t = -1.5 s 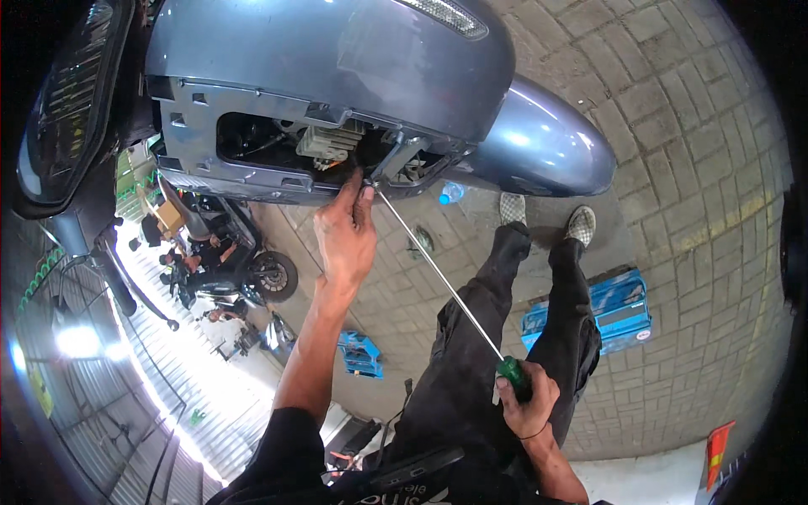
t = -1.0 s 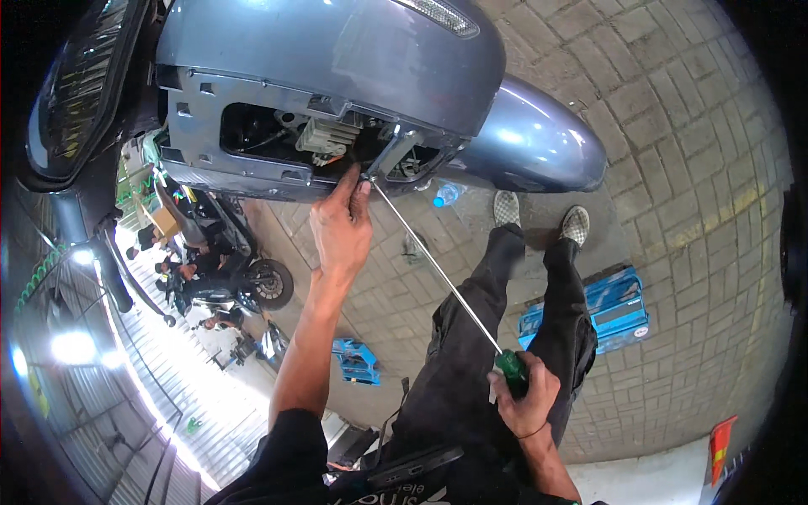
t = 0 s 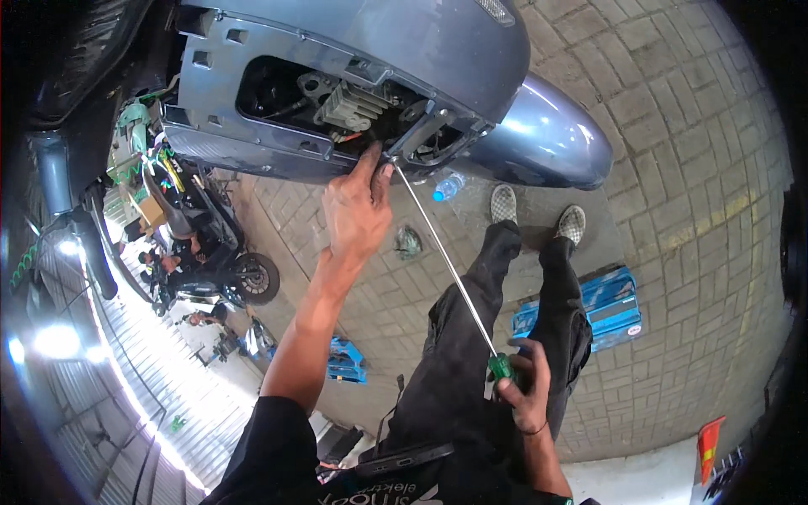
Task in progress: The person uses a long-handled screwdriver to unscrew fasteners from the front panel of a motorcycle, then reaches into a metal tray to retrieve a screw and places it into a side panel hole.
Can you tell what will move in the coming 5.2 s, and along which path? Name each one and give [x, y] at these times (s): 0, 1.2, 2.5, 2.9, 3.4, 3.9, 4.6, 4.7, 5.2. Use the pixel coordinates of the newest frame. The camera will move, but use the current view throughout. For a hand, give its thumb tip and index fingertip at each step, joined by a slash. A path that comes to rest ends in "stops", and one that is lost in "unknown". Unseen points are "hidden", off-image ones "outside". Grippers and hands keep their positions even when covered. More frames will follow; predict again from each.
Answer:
long screwdriver with green handle: [456, 278] [454, 272] [462, 277] [458, 281] [482, 269] [491, 269] [484, 271] [490, 266] [490, 276]
small metal screw: [391, 160] [385, 160] [386, 161] [399, 171] [414, 167] [431, 162] [446, 165] [447, 166] [460, 171]
left hand: [387, 169]/[378, 147] [378, 163]/[371, 144] [405, 209]/[383, 184] [427, 217]/[443, 236] [439, 203]/[454, 224] [443, 197]/[454, 216] stops
right hand: [499, 379]/[502, 350] [507, 357]/[511, 333] [500, 367]/[519, 331] [491, 399]/[487, 372] [529, 362]/[546, 352] [523, 382]/[533, 361] [510, 406]/[518, 395] [514, 387]/[526, 373] [514, 388]/[526, 380]

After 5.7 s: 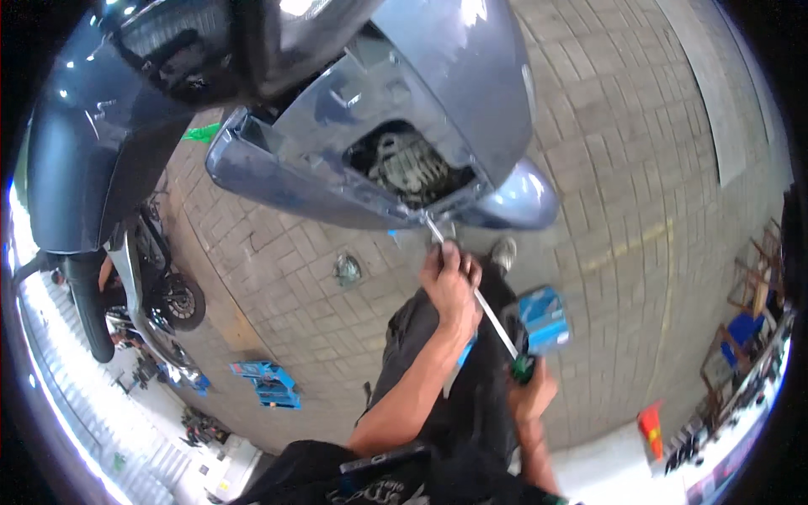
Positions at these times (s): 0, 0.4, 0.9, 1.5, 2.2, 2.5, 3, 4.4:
long screwdriver with green handle: [481, 300] [459, 310] [451, 317] [455, 308] [454, 301] [468, 302] [464, 307] [479, 300]
small metal screw: [427, 217] [404, 231] [373, 267] [376, 258] [390, 229] [398, 219] [415, 210] [428, 206]
left hand: [454, 241]/[458, 256] [445, 245]/[452, 259] [440, 245]/[448, 253] [436, 235]/[448, 241] [427, 226]/[443, 223] [424, 221]/[437, 231] [452, 273]/[464, 275] [459, 247]/[463, 257]
right hand: [503, 369]/[525, 358] [484, 410]/[491, 405] [483, 397]/[500, 392] [489, 392]/[504, 379] [491, 423]/[479, 420] [498, 386]/[517, 379] [485, 393]/[495, 379] [488, 371]/[508, 356]

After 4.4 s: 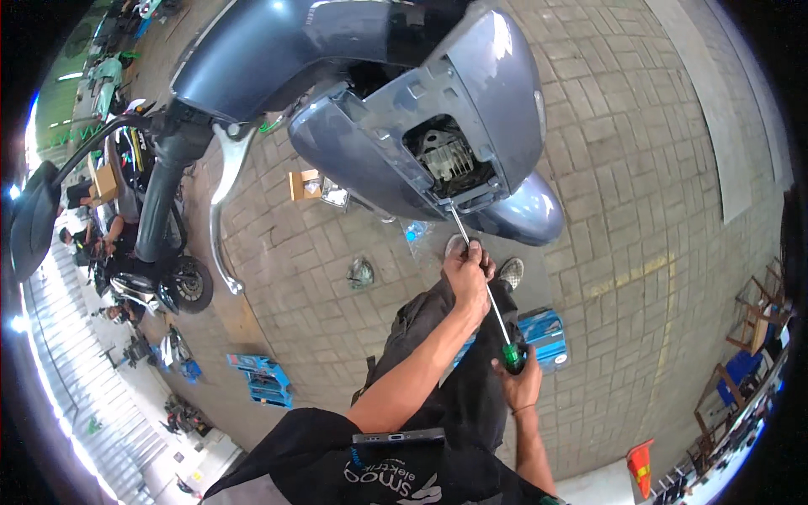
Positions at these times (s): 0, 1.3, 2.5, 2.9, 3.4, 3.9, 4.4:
long screwdriver with green handle: [489, 290] [493, 281] [490, 288] [512, 372] [388, 354] [276, 321] [231, 242]
small metal screw: [451, 206] [454, 204] [465, 197] hidden hidden hidden hidden
left hand: [477, 239]/[479, 248] [293, 112]/[308, 110] [323, 163]/[319, 157] [350, 333]/[346, 327] [262, 340]/[266, 329] [180, 329]/[190, 316] [136, 279]/[147, 272]
right hand: [490, 362]/[510, 350] [504, 353]/[524, 341] [485, 364]/[489, 360] [479, 391]/[483, 397] [388, 417]/[396, 414] [259, 385]/[268, 368] [208, 297]/[225, 286]

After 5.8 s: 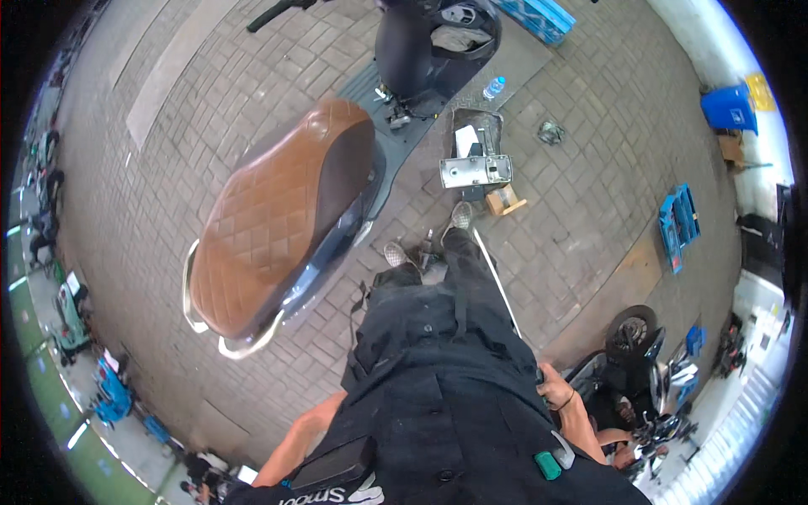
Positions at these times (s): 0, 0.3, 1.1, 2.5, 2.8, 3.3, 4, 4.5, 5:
long screwdriver with green handle: [510, 312] [496, 317] [544, 158] [561, 223] [560, 232] [557, 237] [565, 221] [562, 215] [559, 222]
silver rectangular cover panel: [476, 170] [476, 170] [476, 170] [509, 163] [508, 180] [499, 210] [507, 211] [510, 214] [513, 228]
dark plastic cover: [473, 192] [473, 192] [473, 192] [515, 186] [499, 201] [490, 216] [493, 213] [501, 206] [511, 197]
white plastic piece: [466, 139] [466, 139] [466, 139] [487, 144] [498, 148] [508, 174] [523, 181] [528, 188] [528, 192]
left hand: [363, 421]/[362, 401] [353, 387]/[349, 389] [459, 182]/[464, 160] [511, 175]/[515, 148] [497, 191]/[524, 179] [485, 214]/[515, 219] [489, 217]/[508, 215] [494, 219]/[502, 219] [467, 142]/[468, 142]
right hand: [527, 395]/[515, 375] [526, 382]/[518, 368] [517, 174]/[521, 175] [543, 219]/[546, 220] [542, 227]/[545, 229] [537, 232]/[542, 234] [541, 226]/[546, 225] [541, 223]/[546, 218] [538, 228]/[544, 228]

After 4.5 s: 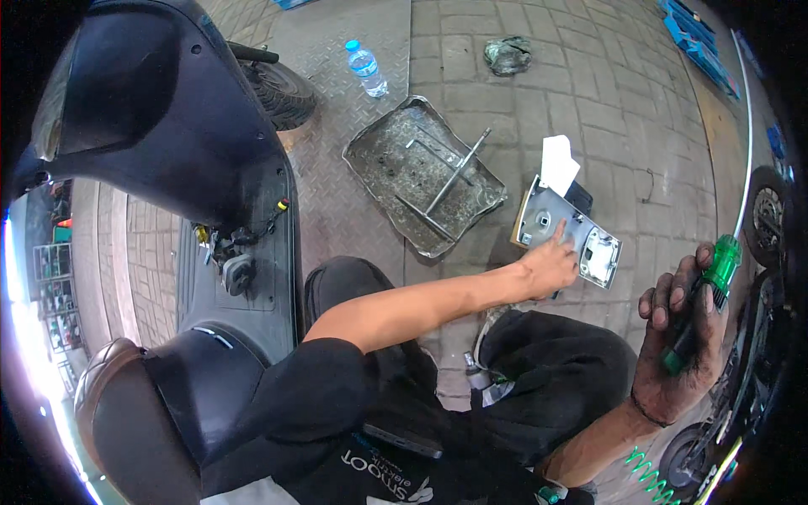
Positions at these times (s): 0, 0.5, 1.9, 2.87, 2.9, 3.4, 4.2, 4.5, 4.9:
long screwdriver with green handle: [745, 202] [754, 240] [389, 176] [404, 151] [404, 146] hidden hidden hidden hidden
silver rectangular cover panel: [568, 236] [587, 377] stops
dark plastic cover: [549, 273] [563, 262] hidden hidden hidden hidden hidden hidden hidden
left hand: [550, 274]/[562, 262] [412, 179]/[414, 175] unknown
right hand: [709, 290]/[697, 242] [714, 333]/[711, 283] [530, 449]/[602, 369] outside/[668, 370] outside/[676, 364] unknown

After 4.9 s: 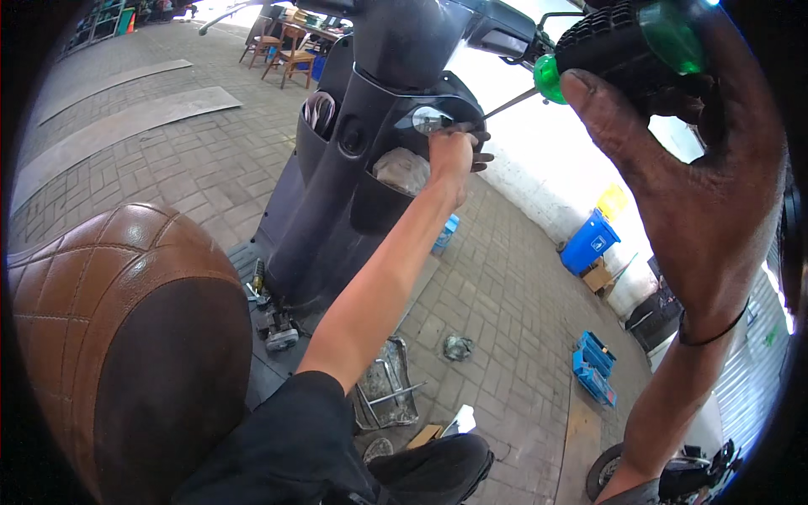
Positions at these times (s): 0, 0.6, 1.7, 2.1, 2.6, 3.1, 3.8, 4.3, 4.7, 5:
long screwdriver with green handle: [537, 90] [560, 72] outside outside outside outside [503, 96] [496, 114] [500, 107] [456, 79]
small metal screw: hidden hidden hidden hidden hidden hidden [554, 154] [531, 144] [534, 142] [530, 148]
left hand: [473, 140]/[478, 126] [399, 97]/[390, 58] [424, 16]/outside outside outside unknown
right hand: [637, 154]/[654, 71] [579, 116]/[592, 50] [534, 86]/[546, 26] [511, 47]/outside unknown

